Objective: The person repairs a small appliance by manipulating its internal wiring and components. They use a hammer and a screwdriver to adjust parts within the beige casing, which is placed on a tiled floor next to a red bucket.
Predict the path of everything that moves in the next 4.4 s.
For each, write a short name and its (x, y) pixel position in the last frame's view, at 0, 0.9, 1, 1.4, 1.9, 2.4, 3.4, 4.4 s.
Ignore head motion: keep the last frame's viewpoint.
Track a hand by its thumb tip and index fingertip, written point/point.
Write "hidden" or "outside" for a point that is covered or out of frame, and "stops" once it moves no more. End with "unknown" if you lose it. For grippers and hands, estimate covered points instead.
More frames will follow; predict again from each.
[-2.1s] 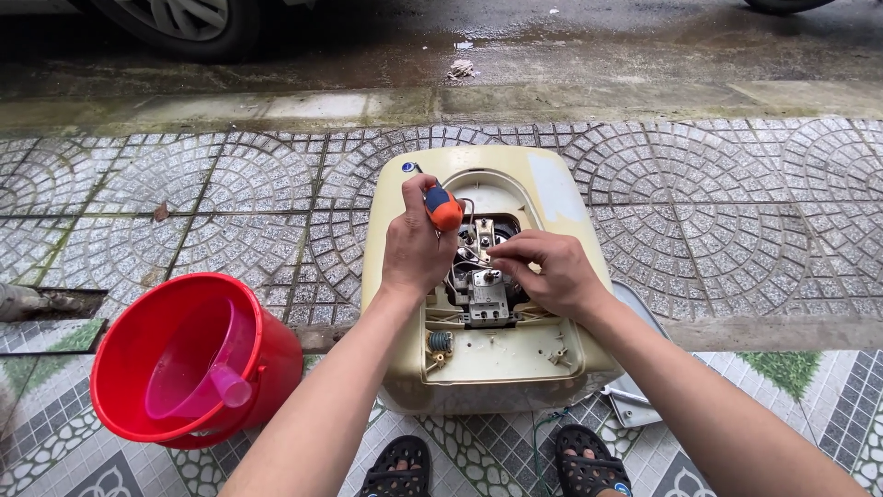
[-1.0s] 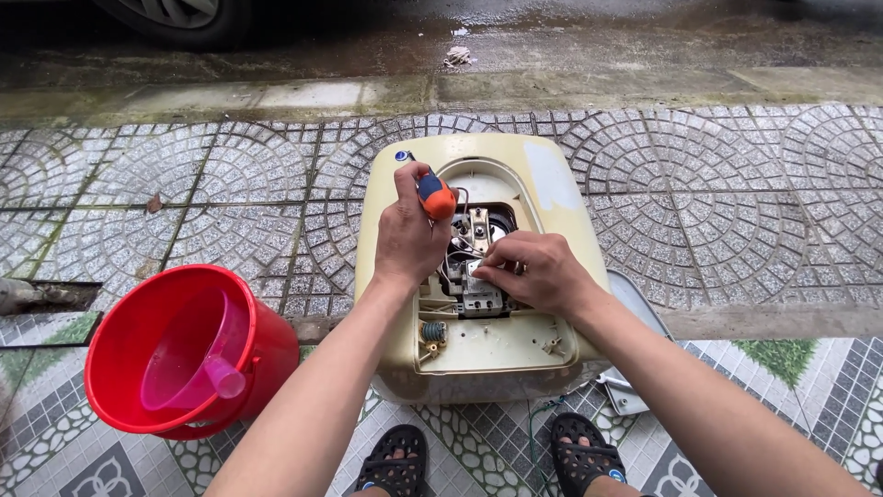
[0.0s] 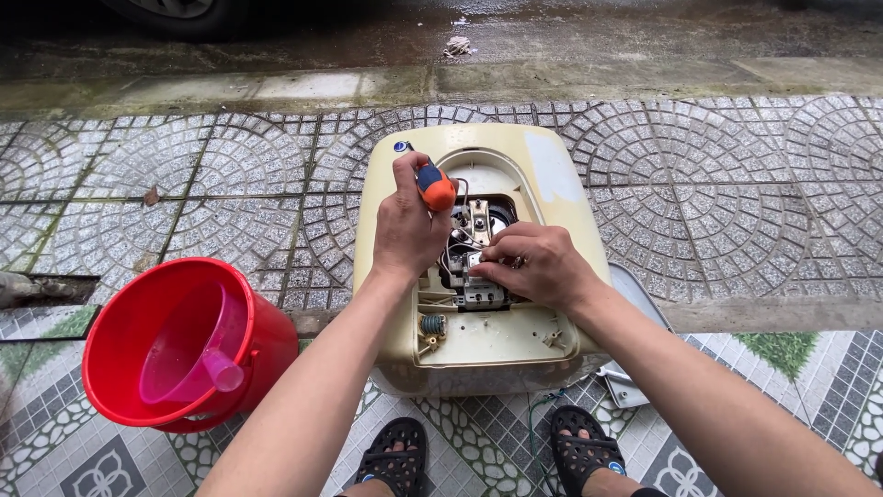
right hand: (479, 263)/(489, 258) (496, 259)/(485, 256) (493, 260)/(484, 256) (493, 259)/(484, 255) (490, 263)/(488, 264) (496, 266)/(495, 263) (495, 267)/(476, 231) (484, 261)/(471, 242)

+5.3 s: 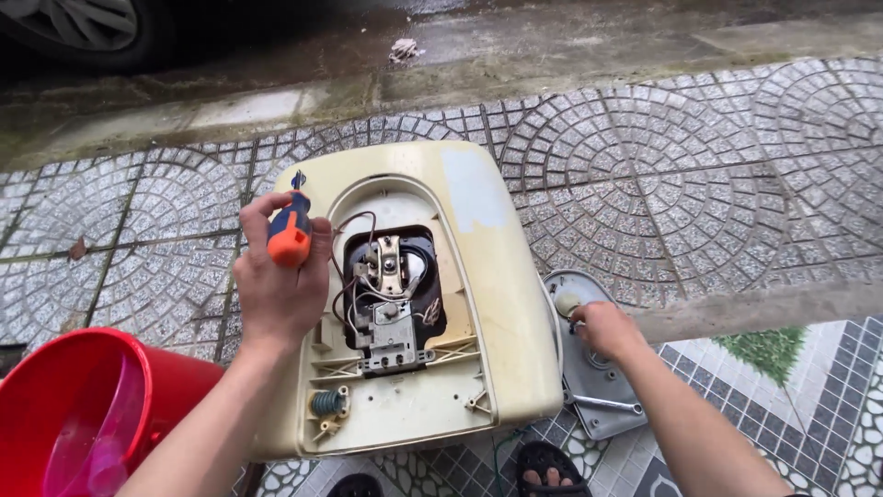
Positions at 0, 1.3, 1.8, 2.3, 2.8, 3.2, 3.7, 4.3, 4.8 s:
orange and blue screwdriver: (292, 224) (290, 213) (285, 214) (272, 215) (266, 222) (261, 220) (260, 293) (371, 313) (372, 319)
small metal screw: hidden hidden hidden (420, 344) (416, 353) (423, 354) (433, 354) (425, 366) (423, 372)
left hand: (323, 215)/(290, 198) (322, 208)/(287, 185) (319, 204)/(287, 185) (302, 206)/(267, 185) (297, 213)/(257, 192) (297, 216)/(259, 189) (308, 317)/(282, 298) (397, 330)/(353, 245) (395, 333)/(355, 251)
right hand: (581, 331)/(572, 326) (550, 296)/(555, 296) (569, 241)/(567, 238) (437, 340)/(427, 339) (427, 358)/(430, 363) (433, 362)/(433, 357) (452, 369)/(444, 353) (439, 370)/(435, 359) (428, 375)/(439, 362)

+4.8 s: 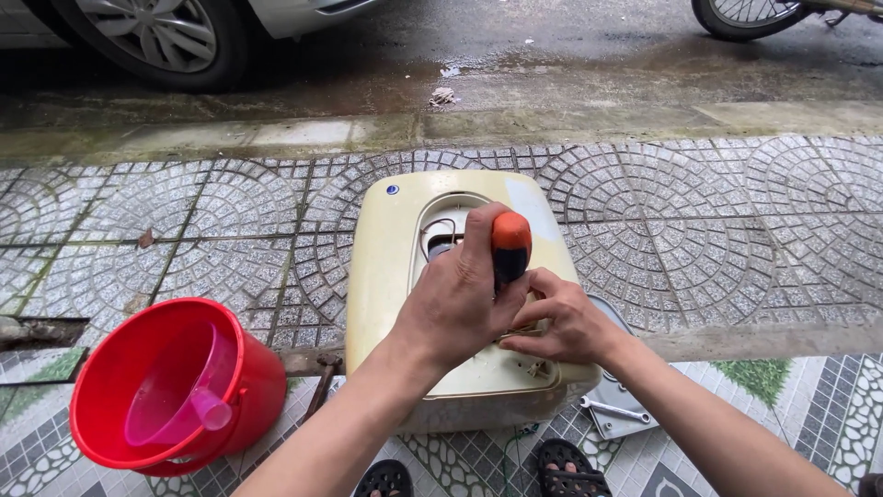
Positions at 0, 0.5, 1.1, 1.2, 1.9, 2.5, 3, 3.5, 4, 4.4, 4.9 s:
left hand: (521, 277)/(511, 217) (517, 271)/(498, 214) (521, 276)/(505, 219) (523, 276)/(506, 219) (520, 279)/(510, 216) (515, 276)/(503, 215) (509, 268)/(494, 211) (514, 270)/(500, 212) (512, 265)/(494, 207) (513, 265)/(495, 207) (522, 275)/(510, 217)

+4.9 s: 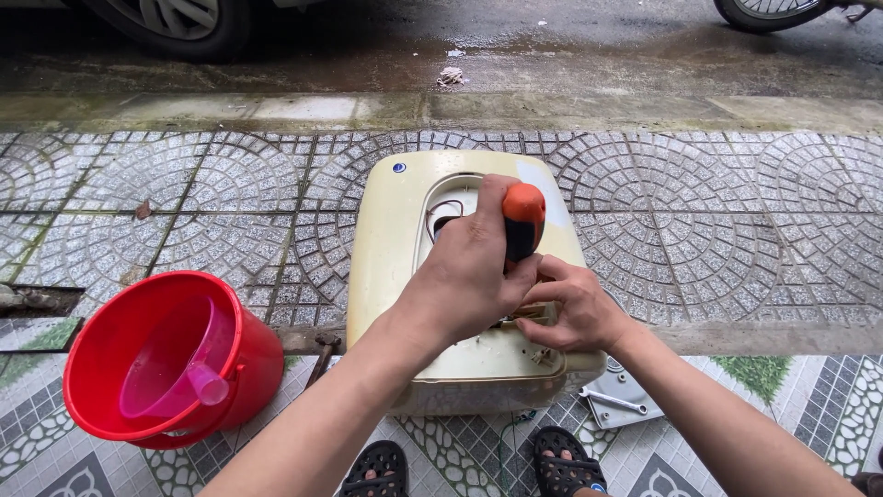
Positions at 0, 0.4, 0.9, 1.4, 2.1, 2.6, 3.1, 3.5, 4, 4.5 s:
orange and blue screwdriver: (520, 239) (527, 245) (516, 241) (507, 237) (508, 238) (519, 234) (531, 238) (544, 259) (519, 252) (528, 241)
left hand: (532, 261)/(521, 201) (533, 267)/(531, 210) (526, 261)/(520, 207) (520, 253)/(506, 200) (525, 251)/(509, 198) (517, 257)/(531, 155) (540, 240)/(584, 199) (577, 274)/(597, 243) (531, 272)/(550, 200) (574, 268)/(569, 198)

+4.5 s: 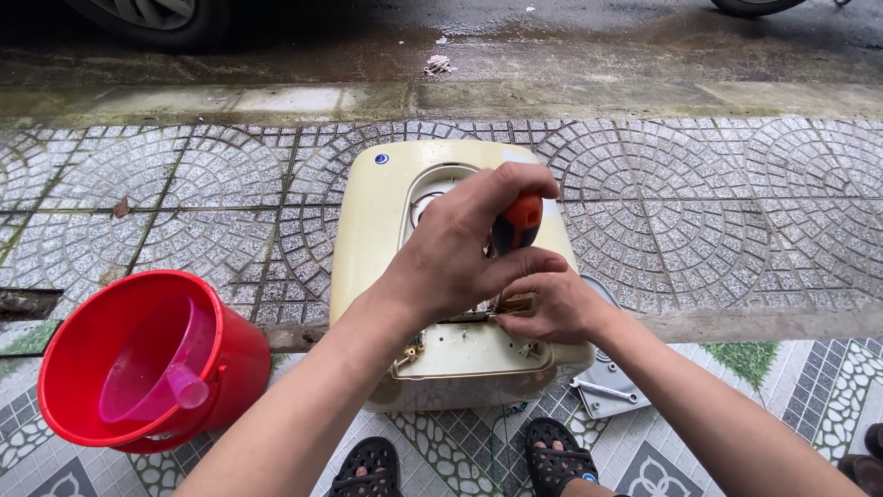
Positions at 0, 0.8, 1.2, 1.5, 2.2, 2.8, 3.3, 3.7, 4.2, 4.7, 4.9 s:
orange and blue screwdriver: (513, 235) (516, 225) (478, 198) (453, 191) (478, 290) (476, 290) (456, 192) (453, 203) stops
left hand: (561, 262)/(553, 190) (568, 241)/(569, 180) (495, 212)/(495, 120) (452, 204)/(461, 136) (461, 286)/(493, 279) (465, 300)/(488, 278) (506, 174)/(477, 144) (500, 172)/(461, 156) stops
right hand: (508, 323)/(504, 309) (507, 321)/(501, 306) (522, 307)/(529, 307) (515, 312)/(516, 315) (513, 303)/(514, 308) (514, 304)/(508, 308) (512, 315)/(505, 312) (511, 317)/(502, 313) (508, 318)/(499, 314) (502, 314)/(496, 300) (497, 313)/(496, 302)

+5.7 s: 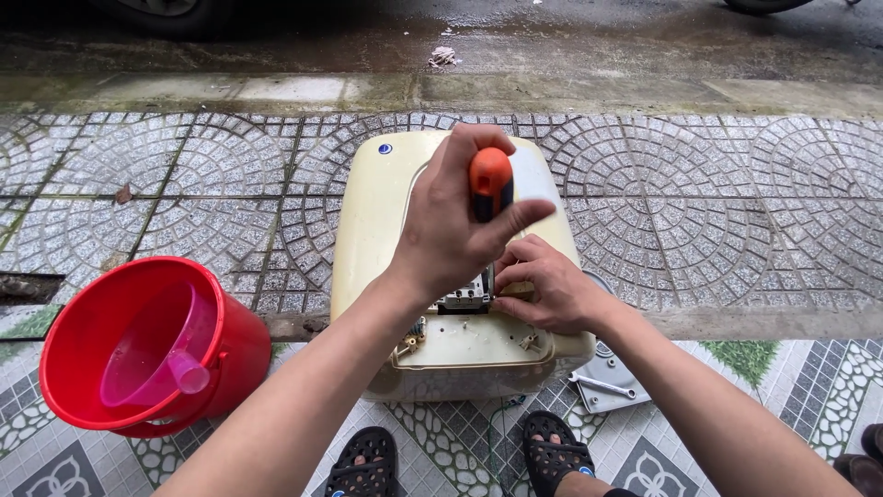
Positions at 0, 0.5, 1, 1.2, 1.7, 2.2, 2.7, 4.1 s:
orange and blue screwdriver: (490, 202) (524, 217) (526, 219) (525, 214) (535, 217) (512, 213) (528, 223) (513, 211)
left hand: (554, 210)/(507, 151) (576, 238)/(570, 181) (546, 201)/(576, 183) (575, 220)/(579, 186) (534, 190)/(569, 165) (553, 200)/(570, 183) (585, 237)/(578, 192) (553, 199)/(560, 178)

